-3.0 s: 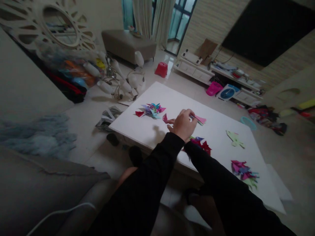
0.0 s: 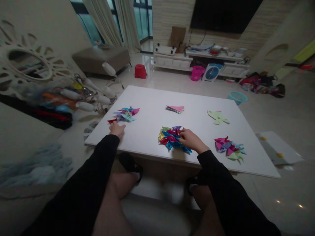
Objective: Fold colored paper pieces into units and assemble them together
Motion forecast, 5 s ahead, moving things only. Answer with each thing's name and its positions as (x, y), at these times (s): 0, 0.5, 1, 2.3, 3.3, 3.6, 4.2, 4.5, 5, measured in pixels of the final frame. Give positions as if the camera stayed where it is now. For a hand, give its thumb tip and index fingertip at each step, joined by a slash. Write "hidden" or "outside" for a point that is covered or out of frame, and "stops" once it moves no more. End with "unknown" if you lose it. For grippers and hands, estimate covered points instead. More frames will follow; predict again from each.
red folded paper unit: (111, 121) (121, 120) (134, 118) (169, 130) (173, 132) (180, 132) (178, 131) (173, 131) hidden
right hand: (179, 138)/(178, 141) (183, 138)/(181, 138) (189, 134)/(188, 134) (187, 134)/(184, 130) (188, 136)/(186, 137) (185, 137)/(184, 137) (181, 138)/(178, 136) (181, 139)/(179, 137) (180, 139)/(179, 139)

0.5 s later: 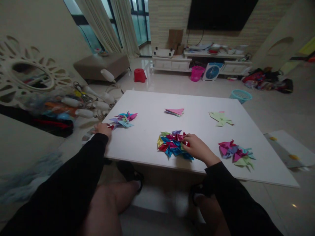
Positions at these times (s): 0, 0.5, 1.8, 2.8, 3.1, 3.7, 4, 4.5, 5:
red folded paper unit: (118, 126) (129, 124) (167, 136) (172, 137) (179, 137) (177, 136) (172, 137) hidden hidden
right hand: (182, 144)/(181, 144) (189, 140)/(188, 140) (186, 140)/(184, 135) (188, 143)/(186, 143) (185, 144)/(183, 143) (180, 145)/(177, 143) (180, 146)/(178, 144) stops

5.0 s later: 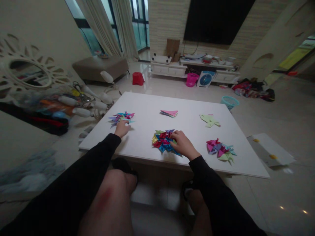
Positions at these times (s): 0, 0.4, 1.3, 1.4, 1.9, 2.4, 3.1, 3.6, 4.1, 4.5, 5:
light blue folded paper flower unit: (127, 122) (169, 126) (171, 127) (171, 128) (173, 130) (173, 130) (173, 131) (174, 129) (172, 131) stops
left hand: (130, 126)/(130, 123) (164, 129)/(168, 130) (172, 131)/(168, 129) (172, 131)/(169, 128) (173, 133)/(172, 126) (173, 134)/(172, 128) (173, 134)/(173, 131) (171, 134)/(169, 127) (170, 132)/(167, 126) stops
right hand: (171, 141)/(170, 141) (183, 125)/(178, 131) (175, 134)/(179, 129) (175, 134)/(179, 129) (173, 134)/(176, 127) (171, 135)/(172, 129) (171, 134)/(173, 133) (172, 133)/(174, 129) (173, 131)/(173, 127) (173, 132)/(176, 133) (173, 132)/(175, 134)

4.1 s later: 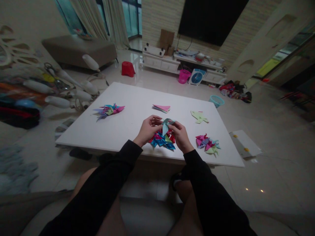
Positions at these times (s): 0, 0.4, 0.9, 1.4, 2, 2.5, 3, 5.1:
light blue folded paper flower unit: (166, 126) (164, 125) (164, 127) (197, 139) (208, 147) (206, 148) stops
left hand: (165, 127)/(161, 120) (165, 126)/(159, 119) (165, 129)/(159, 121) (164, 126)/(162, 123) (160, 125)/(159, 122) (158, 126)/(158, 123) (159, 127)/(159, 125) (120, 115)/(119, 113)
right hand: (168, 125)/(167, 122) (167, 126)/(170, 127) (168, 127)/(169, 129) (200, 139)/(199, 138) (209, 149)/(209, 147) (209, 149)/(208, 148) (205, 138)/(205, 138) (165, 145)/(156, 128)

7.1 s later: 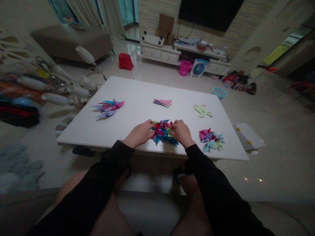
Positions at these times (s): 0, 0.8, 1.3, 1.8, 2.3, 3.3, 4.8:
left hand: (155, 132)/(156, 131) (154, 127)/(155, 127) (163, 133)/(164, 133) (161, 134)/(164, 133) (162, 136)/(164, 135) stops
right hand: (171, 130)/(171, 131) (165, 122)/(164, 119) (163, 123)/(161, 115) (161, 125)/(159, 117) (160, 127)/(158, 119) (160, 126)/(158, 119) (158, 128)/(155, 123)

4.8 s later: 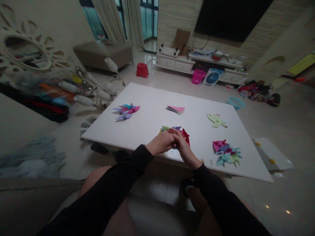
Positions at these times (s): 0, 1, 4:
lavender folded paper unit: (124, 117) (124, 117) (138, 116)
left hand: (174, 144)/(176, 143) (178, 143)/(181, 143) (142, 118)/(141, 117)
right hand: (173, 134)/(170, 129) (192, 130)/(183, 126) (211, 130)/(201, 124)

